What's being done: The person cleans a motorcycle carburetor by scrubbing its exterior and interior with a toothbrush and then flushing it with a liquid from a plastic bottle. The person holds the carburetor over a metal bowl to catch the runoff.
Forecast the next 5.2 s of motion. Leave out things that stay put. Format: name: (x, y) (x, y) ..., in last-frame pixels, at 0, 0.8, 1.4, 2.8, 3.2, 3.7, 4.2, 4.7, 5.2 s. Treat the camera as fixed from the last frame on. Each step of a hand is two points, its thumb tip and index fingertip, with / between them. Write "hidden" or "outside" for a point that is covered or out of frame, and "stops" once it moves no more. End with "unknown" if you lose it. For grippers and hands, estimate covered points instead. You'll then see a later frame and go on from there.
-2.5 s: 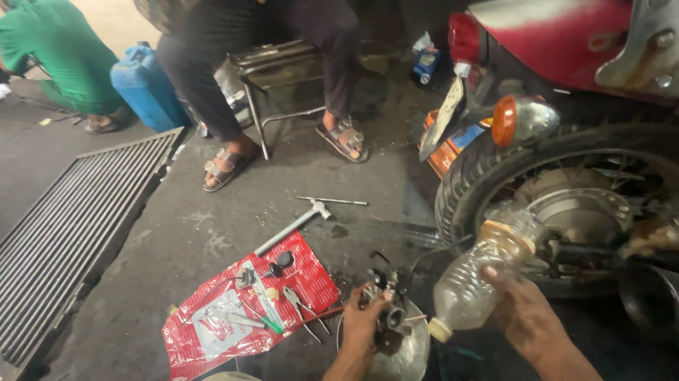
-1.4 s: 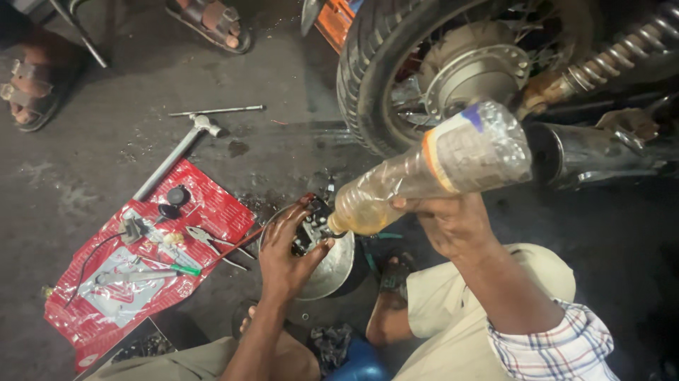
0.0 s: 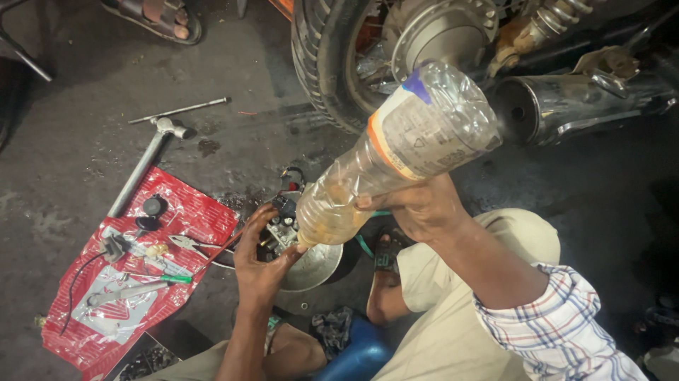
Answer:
clear plastic bottle: (393, 153) (416, 110) (415, 149) (398, 154) (408, 144) (370, 130) (374, 127) (373, 124) (367, 132)
metal motorcycle carburetor: (280, 230) (287, 225) (291, 232) (297, 232) (304, 236) (310, 225) (297, 224) stops
left hand: (303, 249)/(276, 216) (308, 244)/(277, 213) (312, 250)/(290, 207) (315, 256)/(306, 227) (323, 259)/(304, 222) (331, 242)/(304, 203) (324, 231)/(276, 200) (312, 228)/(276, 198) (312, 228)/(283, 204)
right hand: (370, 202)/(373, 152) (377, 155)/(384, 104) (407, 173)/(410, 134) (384, 193)/(386, 141) (378, 192)/(385, 133) (359, 154)/(358, 124) (379, 127)/(372, 118) (380, 121)/(369, 113) (378, 123)/(365, 117)

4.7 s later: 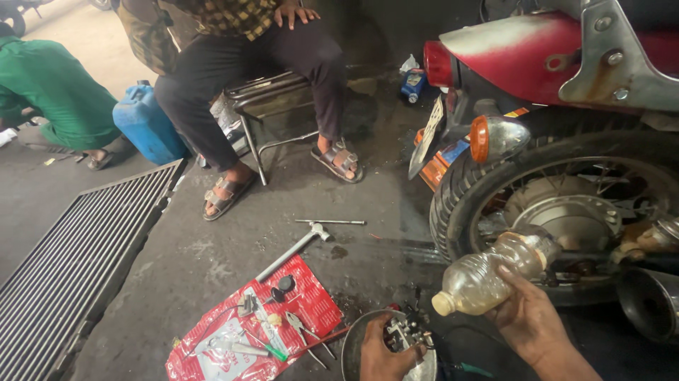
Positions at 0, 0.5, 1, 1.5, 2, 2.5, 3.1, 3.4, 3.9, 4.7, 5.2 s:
clear plastic bottle: (495, 272) (489, 277) (495, 279) (501, 279) (523, 275) (519, 290) (510, 296) (516, 274) (513, 276) (487, 291) (493, 284)
metal motorcycle carburetor: (404, 334) (406, 338) (407, 334) (410, 340) (409, 341) (412, 344) (411, 348) (410, 342) (405, 337) (395, 344) (407, 353)
left hand: (421, 347)/(394, 308) (422, 345)/(401, 314) (423, 345)/(401, 310) (423, 354)/(399, 322) (424, 367)/(409, 326) (425, 372)/(409, 324) (427, 372)/(412, 326) (426, 372)/(419, 332) (413, 351)/(394, 321) (360, 318)/(401, 329) (385, 321)/(410, 335)
right hand: (503, 271)/(493, 263) (501, 272)/(489, 265) (507, 275)/(495, 267) (519, 279)/(510, 269) (502, 300)/(503, 271) (493, 325)/(507, 281) (487, 331)/(494, 296) (497, 294)/(506, 265) (516, 277)/(510, 268) (474, 315)/(478, 280) (484, 299)/(488, 275)

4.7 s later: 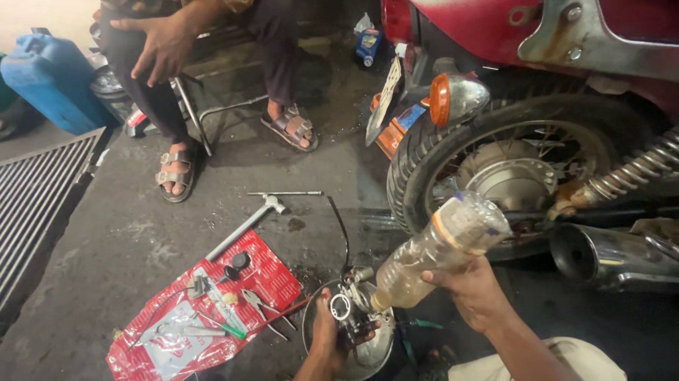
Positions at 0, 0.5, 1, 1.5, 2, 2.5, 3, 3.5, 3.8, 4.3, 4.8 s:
clear plastic bottle: (439, 252) (445, 244) (444, 243) (450, 238) (458, 242) (476, 250) (480, 275) (475, 281) (489, 274) (481, 282) (490, 268)
left hand: (320, 286)/(360, 293) (344, 287)/(368, 298) (328, 287)/(370, 295) (321, 287)/(368, 294) (330, 286)/(371, 294) (324, 285)/(363, 291) (331, 289)/(354, 291) (343, 292)/(355, 291) (320, 287)/(364, 297) (329, 289)/(362, 293) (379, 316)/(348, 292)
right hand: (428, 274)/(431, 242) (436, 259)/(440, 237) (438, 255)/(440, 236) (442, 254)/(443, 234) (444, 261)/(445, 238) (455, 270)/(459, 244) (463, 299)/(452, 291) (469, 307)/(448, 302) (478, 306)/(459, 301) (492, 286)/(476, 275) (469, 295)/(459, 281)

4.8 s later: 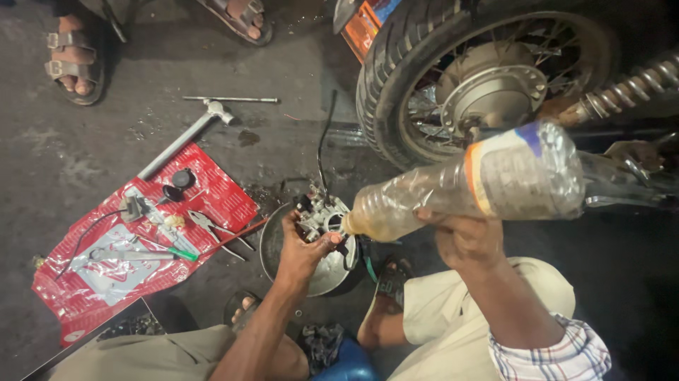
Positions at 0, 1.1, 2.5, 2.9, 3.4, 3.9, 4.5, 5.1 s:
clear plastic bottle: (464, 187) (453, 194) (461, 189) (456, 191) (449, 193) (447, 199) (426, 183) (419, 194)
metal motorcycle carburetor: (321, 217) (329, 227) (334, 233) (333, 235) (327, 236) (332, 235) (311, 230) (319, 227)
left hand: (338, 235)/(306, 210) (353, 254)/(325, 209) (359, 258)/(333, 210) (358, 259)/(334, 212) (348, 262)/(328, 215) (357, 266)/(331, 208) (314, 245)/(319, 224) (340, 248)/(305, 209)
right hand: (435, 216)/(429, 202) (431, 219)/(419, 215) (432, 222)/(414, 221) (428, 221)/(409, 222) (431, 226)/(405, 225) (425, 232)/(399, 227) (395, 217)/(407, 176) (391, 231)/(401, 192)

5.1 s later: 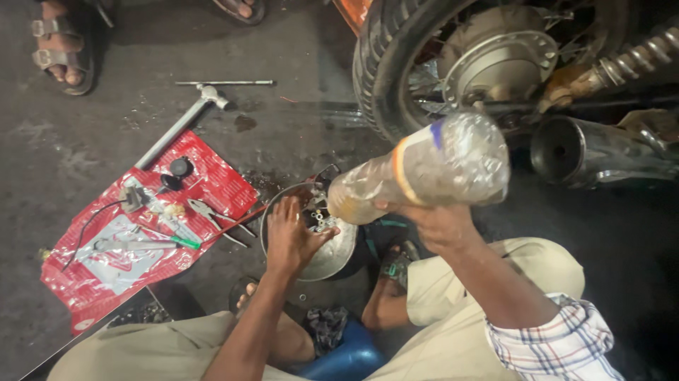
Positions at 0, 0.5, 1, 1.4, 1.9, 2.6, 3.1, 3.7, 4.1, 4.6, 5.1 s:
clear plastic bottle: (416, 173) (415, 179) (409, 178) (408, 178) (405, 176) (401, 181) (401, 180) (401, 180) (402, 178) (412, 157) (475, 135)
left hand: (337, 232)/(300, 193) (339, 232)/(313, 194) (341, 230)/(315, 194) (339, 231)/(313, 191) (330, 236)/(310, 194) (333, 234)/(311, 192) (335, 234)/(311, 193) (336, 236)/(312, 194) (334, 236)/(309, 194) (330, 227)/(299, 196) (287, 195)/(309, 194)
right hand: (387, 213)/(397, 171) (397, 207)/(397, 181) (412, 210)/(378, 208) (405, 212)/(381, 200) (389, 213)/(371, 207) (405, 210)/(372, 207) (408, 212)/(372, 207) (406, 214)/(370, 205) (377, 217)/(373, 195) (379, 201)/(389, 161) (428, 169)/(447, 128)

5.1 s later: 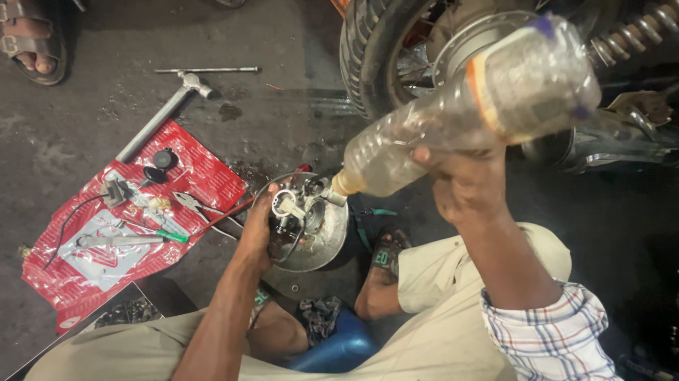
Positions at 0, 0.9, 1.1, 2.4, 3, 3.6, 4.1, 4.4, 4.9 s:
clear plastic bottle: (465, 114) (444, 135) (439, 142) (468, 129) (469, 131) (470, 128) (468, 141) (462, 153) (463, 152)
metal motorcycle carburetor: (297, 208) (303, 207) (301, 206) (310, 218) (308, 221) (308, 208) (294, 200) (288, 198) (288, 194)
left hand: (272, 184)/(295, 182) (288, 193)/(298, 185) (281, 190)/(307, 194) (280, 200)/(304, 191) (266, 187)/(309, 183) (268, 190)/(321, 194) (254, 193)/(313, 184) (246, 190)/(304, 176) (248, 188)/(301, 175)
right hand: (416, 152)/(435, 108) (399, 179)/(411, 140) (396, 186)/(408, 142) (411, 179)/(422, 140) (413, 180)/(424, 134) (412, 180)/(426, 130) (416, 189)/(432, 133) (416, 196)/(427, 145) (415, 192)/(422, 146)

